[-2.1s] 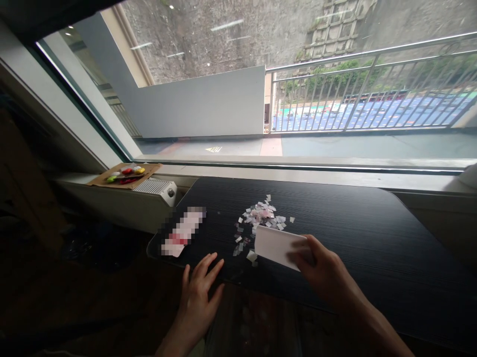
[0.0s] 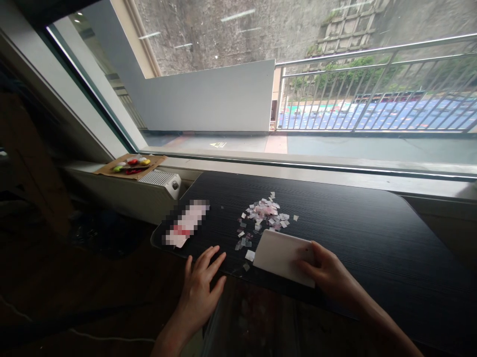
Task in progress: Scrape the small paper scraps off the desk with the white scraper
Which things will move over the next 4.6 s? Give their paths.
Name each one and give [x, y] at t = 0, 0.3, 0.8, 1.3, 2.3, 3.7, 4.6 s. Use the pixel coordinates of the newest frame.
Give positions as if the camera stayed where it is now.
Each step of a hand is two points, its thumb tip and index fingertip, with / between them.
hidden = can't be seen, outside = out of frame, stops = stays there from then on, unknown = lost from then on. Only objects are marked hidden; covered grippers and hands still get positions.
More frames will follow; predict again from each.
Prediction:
white scraper: [285, 258] [274, 251] [286, 257] [275, 264] [280, 252] [307, 246] [368, 268]
right hand: [296, 262]/[300, 260] [286, 255]/[288, 252] [298, 260]/[300, 258] [288, 266]/[291, 265] [295, 260]/[294, 253] [321, 255]/[319, 249] [384, 278]/[388, 275]

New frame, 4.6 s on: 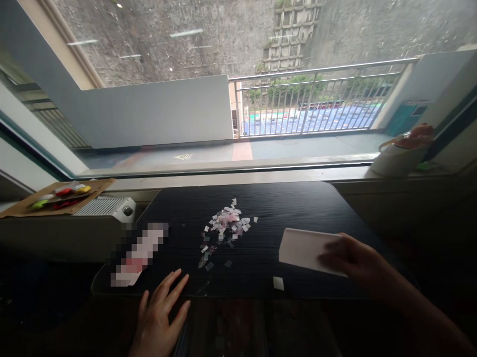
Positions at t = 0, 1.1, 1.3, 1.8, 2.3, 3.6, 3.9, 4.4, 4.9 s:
white scraper: [312, 251] [300, 268] [308, 272] [252, 245] [239, 249] [243, 262] [240, 270] [256, 235] [237, 244]
larger white square paper scrap: [278, 283] [284, 300] hidden hidden hidden hidden hidden hidden hidden
right hand: [322, 256]/[326, 252] [309, 270]/[307, 264] [320, 274]/[319, 269] [259, 248]/[264, 249] [249, 248]/[248, 246] [252, 261]/[254, 259] [251, 271]/[252, 267] [264, 241]/[266, 236] [248, 246]/[248, 243]

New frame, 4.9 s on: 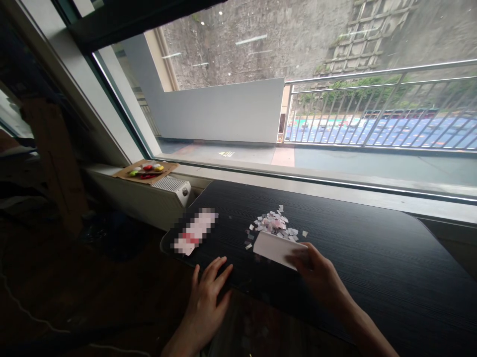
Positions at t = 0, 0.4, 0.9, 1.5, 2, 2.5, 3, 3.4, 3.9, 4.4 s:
white scraper: [280, 251] [295, 255] [279, 277] [291, 283] [293, 246] [296, 259] [282, 271] [285, 272] [280, 281] [286, 289]
right hand: [292, 257]/[292, 255] [303, 261]/[306, 261] [292, 282]/[292, 279] [307, 286]/[307, 285] [307, 260]/[303, 253] [313, 268]/[308, 262] [295, 274]/[297, 273] [297, 276]/[300, 277] [293, 287]/[296, 286] [301, 294]/[299, 295]

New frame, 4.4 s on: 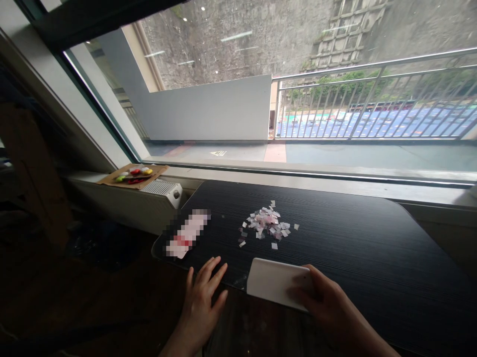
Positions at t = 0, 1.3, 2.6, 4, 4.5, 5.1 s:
white scraper: [280, 284] [306, 249] [308, 266] [349, 260] [338, 278] [360, 310]
small white paper scrap: [274, 246] [274, 246] [281, 268] [312, 286] [315, 298] hidden
left hand: [216, 287]/[227, 266] [213, 282]/[223, 265] [215, 284]/[224, 265] [231, 298]/[241, 276] [225, 305]/[236, 286] [226, 305]/[237, 284]
right hand: [295, 287]/[293, 288] [322, 258]/[317, 253] [325, 273]/[319, 269] [361, 269]/[364, 269] [353, 284]/[351, 279] [379, 313]/[383, 313]

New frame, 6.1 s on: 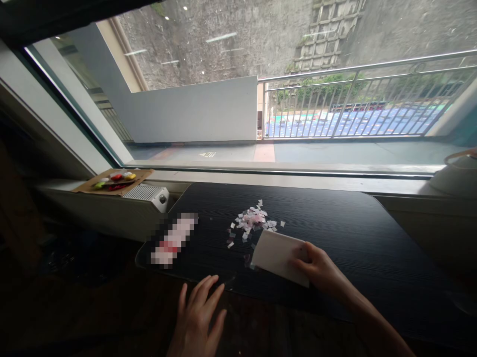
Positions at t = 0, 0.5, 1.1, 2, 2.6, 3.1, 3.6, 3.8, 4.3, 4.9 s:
white scraper: [281, 257] [277, 274] [286, 242] [264, 264] [280, 265] [277, 267] [274, 249] [278, 228] [277, 253] [272, 269]
right hand: [293, 259]/[294, 257] [289, 276]/[288, 273] [295, 249]/[299, 248] [276, 267]/[277, 263] [289, 269]/[293, 266] [288, 265]/[291, 264] [283, 250]/[285, 250] [285, 236]/[289, 236] [287, 258]/[291, 258] [284, 272]/[287, 269]

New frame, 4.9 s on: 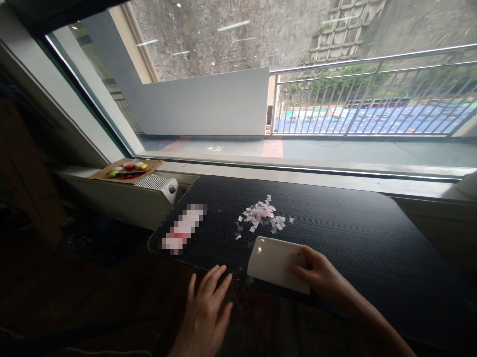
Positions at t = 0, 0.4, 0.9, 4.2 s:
white scraper: [279, 264] [283, 260] [275, 259] [321, 247]
left hand: [218, 299]/[234, 277] [218, 299]/[233, 277] [218, 299]/[234, 277] [249, 325]/[247, 313]
right hand: [292, 267]/[294, 265] [293, 261]/[294, 258] [286, 258]/[288, 255] [332, 258]/[332, 252]

